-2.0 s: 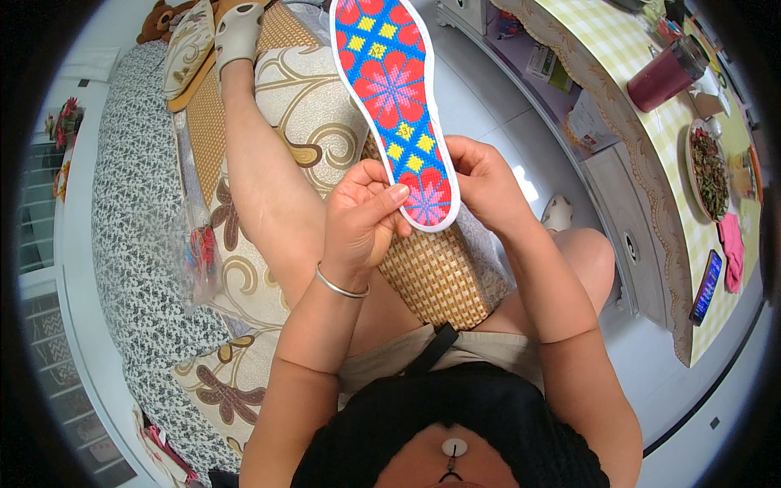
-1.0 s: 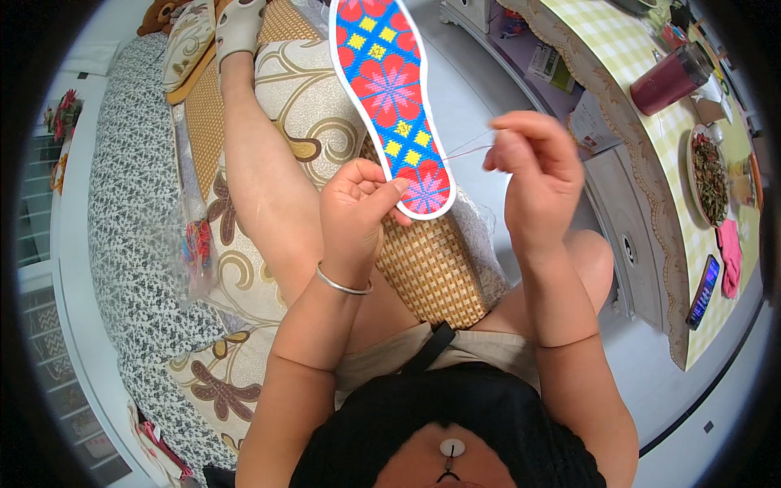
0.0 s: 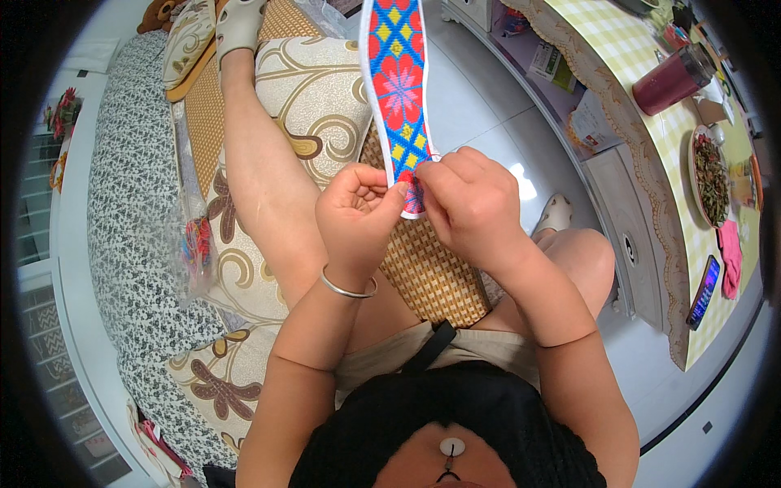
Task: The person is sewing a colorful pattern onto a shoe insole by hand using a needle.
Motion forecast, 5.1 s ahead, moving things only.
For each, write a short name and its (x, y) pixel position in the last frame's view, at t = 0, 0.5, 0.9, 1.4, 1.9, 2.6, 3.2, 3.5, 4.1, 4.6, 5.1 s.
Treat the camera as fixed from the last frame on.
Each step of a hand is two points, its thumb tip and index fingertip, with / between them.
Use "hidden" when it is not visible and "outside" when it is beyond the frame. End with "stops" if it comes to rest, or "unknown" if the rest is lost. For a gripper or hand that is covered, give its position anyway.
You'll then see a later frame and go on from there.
colorful embroidered insole: (399, 95) (414, 90) (378, 98) (362, 97) (333, 110) (338, 109) (340, 107) (346, 108) (397, 91) (375, 93) (400, 98)
needle with red thread: (414, 174) (416, 176) (434, 155) (456, 130) (404, 181) (404, 182) (404, 183) (408, 181) hidden hidden (401, 182)
left hand: (404, 185)/(393, 181) (402, 181)/(394, 174) (396, 170)/(395, 160) (386, 173)/(392, 157) (364, 162)/(399, 167) (368, 164)/(401, 168) (372, 167)/(404, 167) (378, 172)/(405, 167) (402, 183)/(394, 171) (403, 180)/(396, 166) (408, 179)/(408, 166)
right hand: (429, 189)/(435, 186) (429, 182)/(437, 175) (434, 160)/(422, 161) (474, 127)/(464, 123) (425, 182)/(418, 172) (424, 186)/(416, 171) (424, 187)/(420, 179) (429, 184)/(423, 176) (427, 167)/(415, 155) (430, 169)/(428, 155) (436, 182)/(436, 171)

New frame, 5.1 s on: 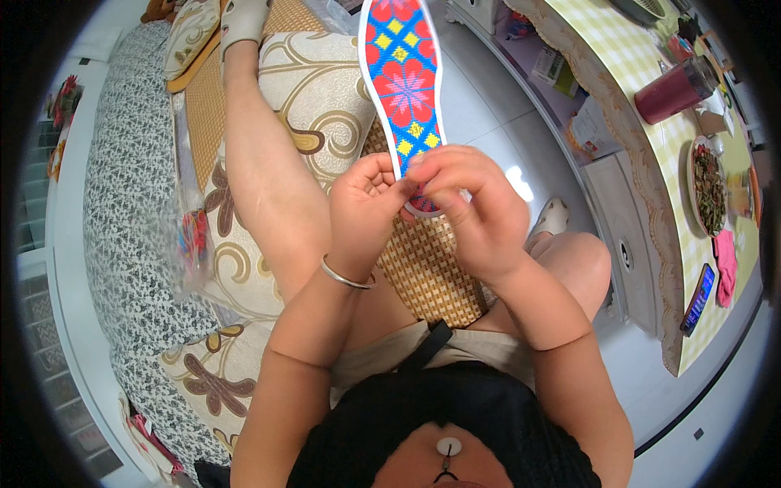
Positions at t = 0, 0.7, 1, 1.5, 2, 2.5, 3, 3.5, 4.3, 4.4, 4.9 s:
colorful embroidered insole: (406, 96) (389, 93) (393, 92) (393, 91) (391, 92) (393, 93) (394, 93) (400, 97) stops
needle with red thread: (406, 181) (415, 168) (416, 169) (418, 171) (416, 171) (416, 173) (417, 173) (429, 156) (420, 176) stops
right hand: (442, 181)/(442, 170) (435, 177)/(435, 171) (436, 178)/(436, 172) (437, 180)/(439, 175) (435, 179)/(437, 174) (435, 179)/(436, 176) (436, 182)/(437, 177) (449, 163)/(445, 159) (443, 181)/(441, 178) (443, 181)/(440, 179) (436, 183)/(441, 183)

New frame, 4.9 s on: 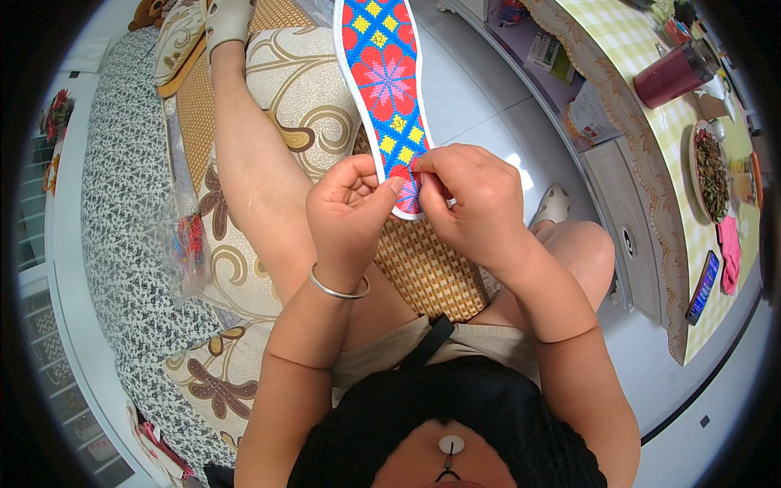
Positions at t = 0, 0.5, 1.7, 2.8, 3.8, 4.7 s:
colorful embroidered insole: (387, 88) (380, 88) (390, 84) (372, 92) (338, 93) (379, 82)
needle with red thread: (410, 170) (407, 169) (414, 171) (433, 135) (400, 171) hidden
left hand: (399, 180)/(395, 160) (393, 178)/(389, 159) (397, 178)/(392, 159) (393, 173)/(394, 157) (370, 163)/(410, 142) (396, 174)/(390, 156)
right hand: (429, 176)/(434, 176) (430, 170)/(426, 167) (425, 177)/(432, 174) (444, 135)/(431, 140) (418, 175)/(418, 172) (433, 141)/(424, 136)

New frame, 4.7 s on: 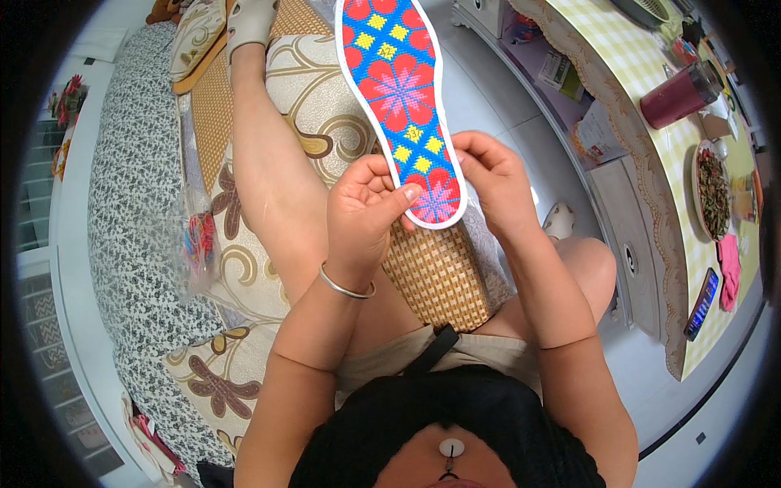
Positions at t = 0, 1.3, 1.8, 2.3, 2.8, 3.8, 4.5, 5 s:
colorful embroidered insole: (402, 96) (402, 100) (405, 102) (421, 104) (405, 101) (418, 101) (400, 97) (413, 115)
right hand: (450, 156)/(441, 151) (451, 185)/(451, 180) (449, 188)/(450, 183) (446, 197)/(454, 196) (446, 186)/(446, 183) (441, 195)/(447, 193) (443, 166)/(426, 164) (442, 164)/(431, 168)

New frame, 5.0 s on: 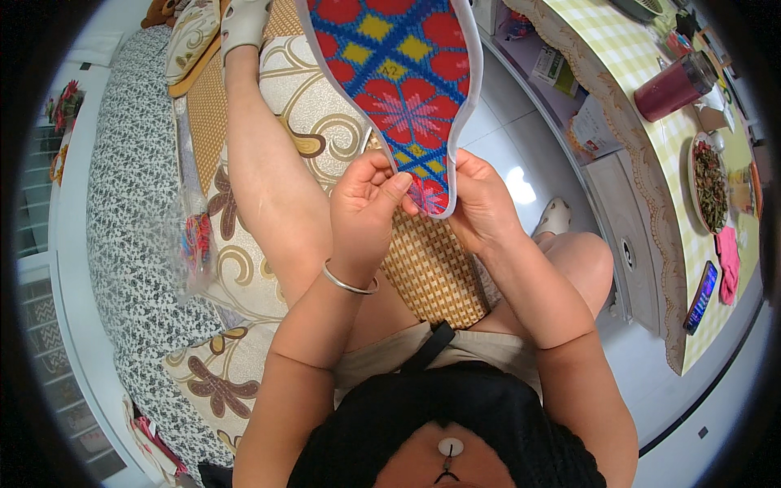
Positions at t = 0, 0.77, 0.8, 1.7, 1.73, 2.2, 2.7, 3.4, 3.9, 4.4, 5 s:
colorful embroidered insole: (404, 111) (351, 106) (351, 105) (359, 92) (370, 88) (400, 97) (392, 97) (363, 110) (359, 110) (375, 97) (342, 115)
left hand: (406, 176)/(406, 161) (379, 171)/(414, 153) (379, 171)/(414, 153) (391, 176)/(399, 161) (394, 174)/(399, 162) (399, 183)/(396, 177) (394, 180)/(405, 166) (383, 164)/(423, 169) (379, 166)/(418, 167) (393, 181)/(408, 167) (367, 161)/(425, 159)
right hand: (433, 159)/(422, 163) (441, 173)/(435, 174) (437, 178)/(434, 177) (433, 170)/(428, 165) (435, 166)/(429, 162) (429, 167)/(416, 160) (431, 174)/(424, 166) (423, 195)/(434, 189) (418, 196)/(427, 187) (426, 180)/(431, 182) (422, 196)/(417, 188)

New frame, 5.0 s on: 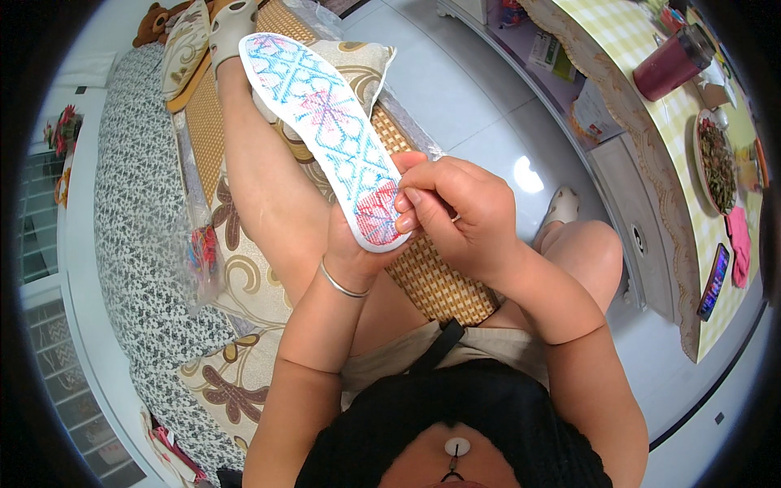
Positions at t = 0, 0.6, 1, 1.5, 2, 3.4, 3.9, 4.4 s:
colorful embroidered insole: (328, 121) (334, 117) (382, 91) (401, 95) (355, 110) (404, 92) (396, 94) (397, 95)
left hand: (358, 165)/(416, 157) (368, 168)/(418, 160) (391, 179)/(398, 173) (400, 183)/(398, 178) (385, 180)/(403, 171) (394, 177)/(400, 169) (398, 186)/(397, 172) (401, 180)/(396, 169)
right hand: (414, 196)/(408, 189) (417, 196)/(415, 186) (430, 166)/(423, 161) (424, 171)/(408, 160) (408, 186)/(412, 183) (418, 173)/(419, 177) (423, 166)/(403, 160) (422, 184)/(416, 172)

